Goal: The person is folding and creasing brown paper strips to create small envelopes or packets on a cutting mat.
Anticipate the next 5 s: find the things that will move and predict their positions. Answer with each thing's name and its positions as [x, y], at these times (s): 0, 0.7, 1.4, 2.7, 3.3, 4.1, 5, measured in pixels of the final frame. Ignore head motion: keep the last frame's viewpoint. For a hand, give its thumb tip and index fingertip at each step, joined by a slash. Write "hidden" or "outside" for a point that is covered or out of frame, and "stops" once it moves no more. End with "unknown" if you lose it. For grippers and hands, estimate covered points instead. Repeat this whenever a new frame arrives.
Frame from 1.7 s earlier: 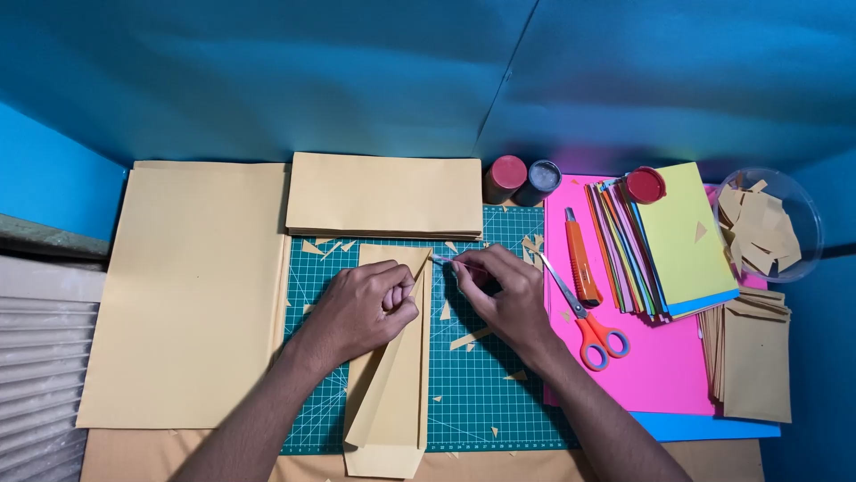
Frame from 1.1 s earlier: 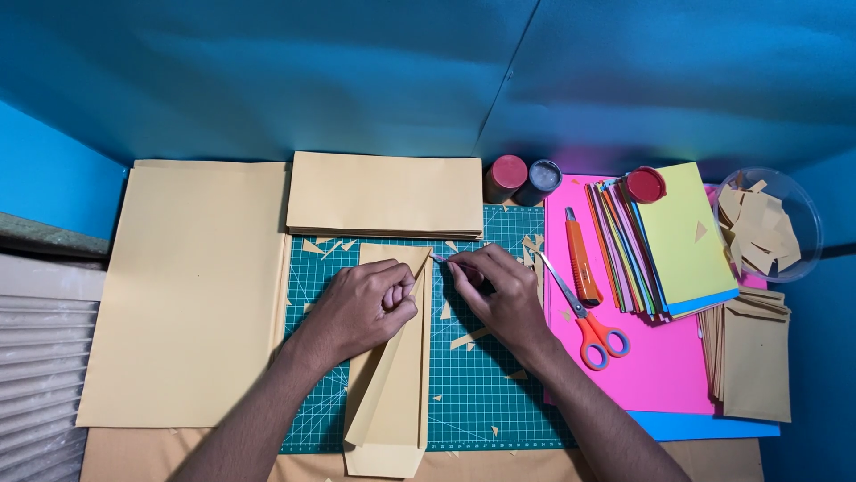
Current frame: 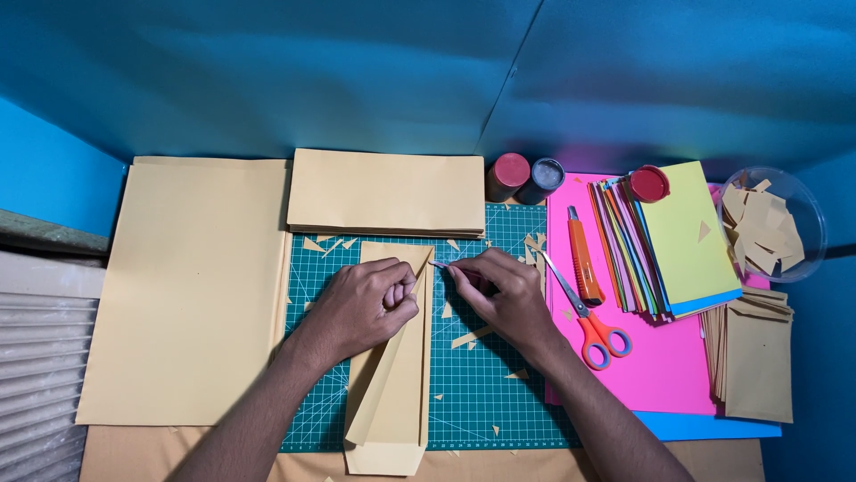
pink cotton swab: [452, 269] [441, 285] [440, 289] [440, 292] [441, 292] [466, 273] [466, 264]
left hand: [410, 290]/[403, 300] [411, 290]/[404, 300] [411, 288]/[405, 301] [410, 289]/[403, 301] [410, 289]/[403, 301] [424, 289]/[431, 261] [420, 345]/[437, 293]
right hand: [451, 270]/[450, 263] [443, 293]/[438, 279] [443, 302]/[438, 291] [443, 303]/[439, 296] [446, 305]/[442, 297] [472, 282]/[467, 271] [474, 279]/[471, 268]

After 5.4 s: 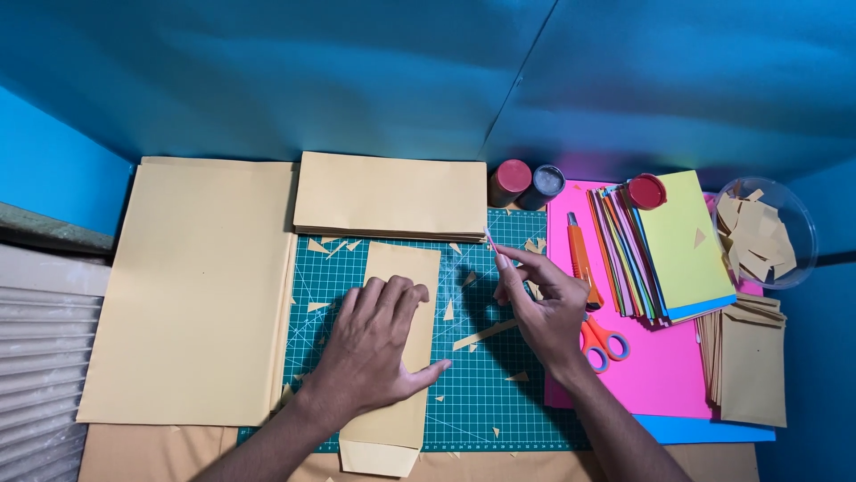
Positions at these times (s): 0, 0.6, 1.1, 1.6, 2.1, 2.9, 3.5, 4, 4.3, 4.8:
pink cotton swab: [499, 254] [473, 294] [446, 311] [445, 310] [443, 314] [570, 181] [574, 220] [449, 302] [451, 292] [452, 288]
left hand: [450, 363]/[425, 294] [407, 331]/[399, 339] [405, 319]/[394, 330] stops
right hand: [502, 266]/[499, 247] [478, 307]/[475, 296] [450, 316]/[447, 311] [447, 317]/[445, 312] [446, 322]/[444, 318] [568, 184]/[568, 181] [569, 221]/[568, 221] [456, 303]/[452, 295] [458, 295]/[452, 288] [461, 290]/[453, 285]

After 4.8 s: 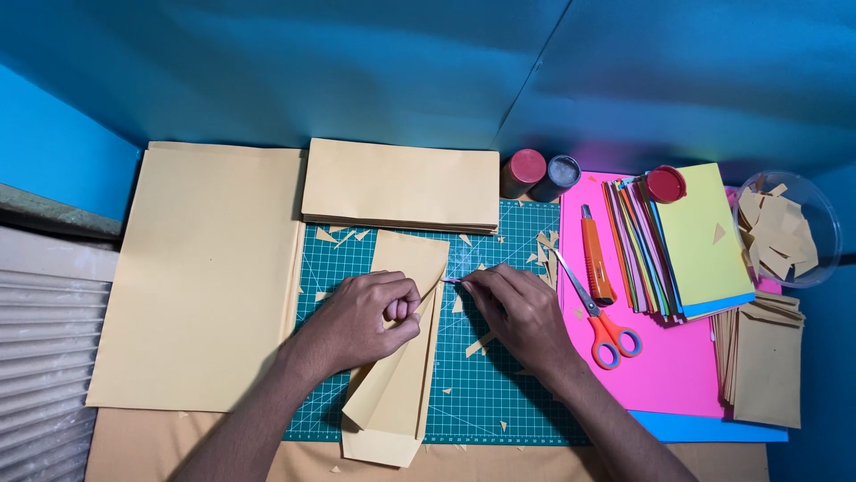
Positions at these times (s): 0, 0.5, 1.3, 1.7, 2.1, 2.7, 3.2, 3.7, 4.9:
pink cotton swab: [463, 281] [456, 305] [460, 308] [496, 299] [502, 294] [503, 292] [491, 301] [465, 317] [447, 323]
left hand: [416, 313]/[402, 324] [416, 312]/[402, 322] [416, 314]/[401, 324] [427, 302]/[439, 276] [419, 345]/[445, 290] [456, 375]/[439, 296] [418, 352]/[411, 353] [414, 336]/[408, 338] [411, 338]/[407, 337]
right hand: [471, 283]/[464, 278] [465, 305]/[457, 302] [466, 306]/[461, 300] [499, 304]/[495, 297] [508, 301]/[504, 292] [509, 299]/[506, 290] [497, 309]/[492, 297] [469, 324]/[467, 315] [450, 335]/[453, 329]

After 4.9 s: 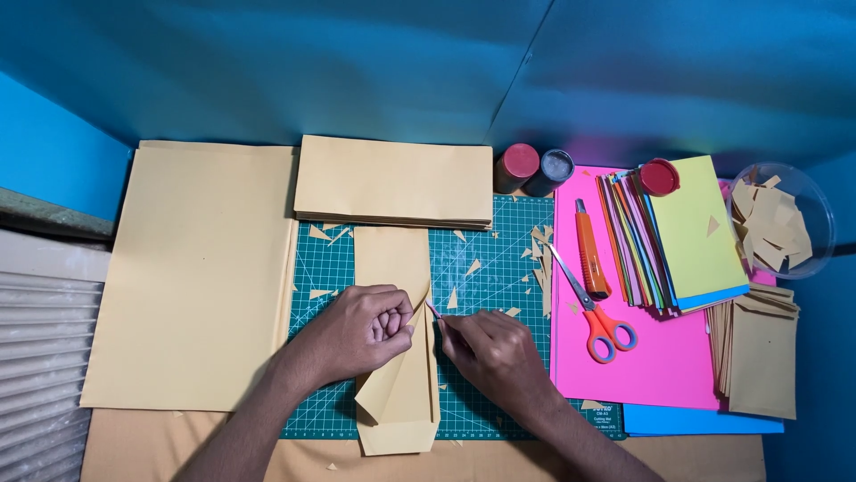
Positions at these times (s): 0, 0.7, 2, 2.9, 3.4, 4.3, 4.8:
pink cotton swab: [441, 319] [440, 321] [444, 322] [460, 331] [488, 304] [592, 170] [574, 159]
left hand: [405, 334]/[401, 333] [405, 333]/[400, 334] [406, 334]/[400, 335] [411, 334]/[401, 336] [427, 288]/[415, 280] [436, 355]/[417, 346] [441, 438]/[409, 378]
right hand: [445, 331]/[447, 325] [444, 332]/[452, 332] [445, 328]/[454, 331] [456, 333]/[461, 333] [491, 304]/[487, 311] [596, 174]/[602, 169] [567, 164]/[568, 150]

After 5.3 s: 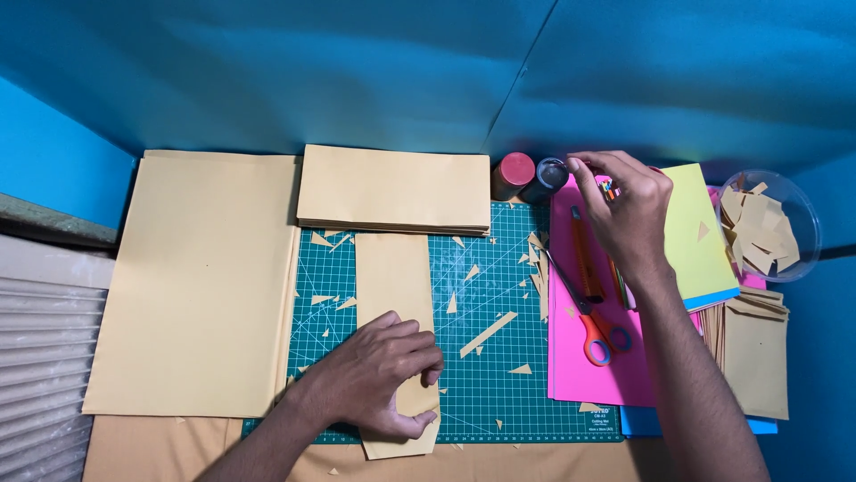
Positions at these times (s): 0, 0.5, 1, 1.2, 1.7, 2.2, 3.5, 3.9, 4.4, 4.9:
pink cotton swab: [572, 163] [592, 172] [488, 287] [486, 289] [489, 293] [478, 314] [451, 320] [451, 320] [452, 326] [453, 330]
left hand: [433, 417]/[423, 386] [414, 397]/[407, 400] [389, 379]/[403, 374] [442, 442]/[425, 376] [407, 405]/[429, 392] [411, 386]/[405, 384] [401, 364]/[411, 355] stops
right hand: [571, 162]/[573, 156] [610, 171]/[604, 165] [506, 297]/[499, 276] [501, 296]/[492, 279] [501, 298]/[492, 287] [486, 317]/[479, 306] [460, 328]/[452, 314] [459, 327]/[452, 313] [455, 337]/[451, 321] [453, 339]/[451, 328]

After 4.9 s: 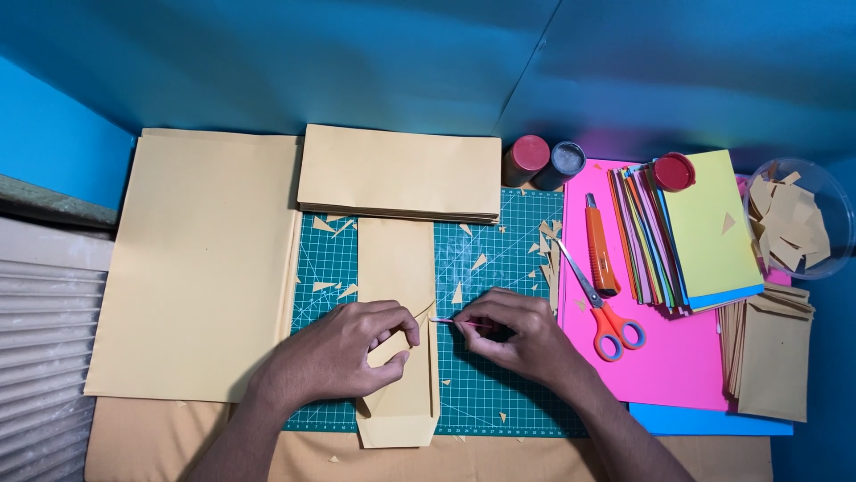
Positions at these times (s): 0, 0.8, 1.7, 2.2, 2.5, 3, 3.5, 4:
pink cotton swab: [457, 323] [459, 332] [487, 328] [491, 327] [494, 318] [616, 210] [596, 166] [588, 158]
left hand: [402, 357]/[413, 350] [410, 354]/[413, 345] [422, 327]/[426, 311] [434, 313]/[421, 291] [449, 355]/[424, 292] [443, 391]/[413, 383] [425, 411]/[418, 397] [406, 391]/[429, 368]
right hand: [457, 332]/[455, 320] [458, 334]/[452, 330] [484, 330]/[483, 330] [489, 327]/[488, 325] [494, 319]/[493, 316] [618, 219]/[618, 198] [595, 170]/[599, 163] [580, 160]/[583, 149]

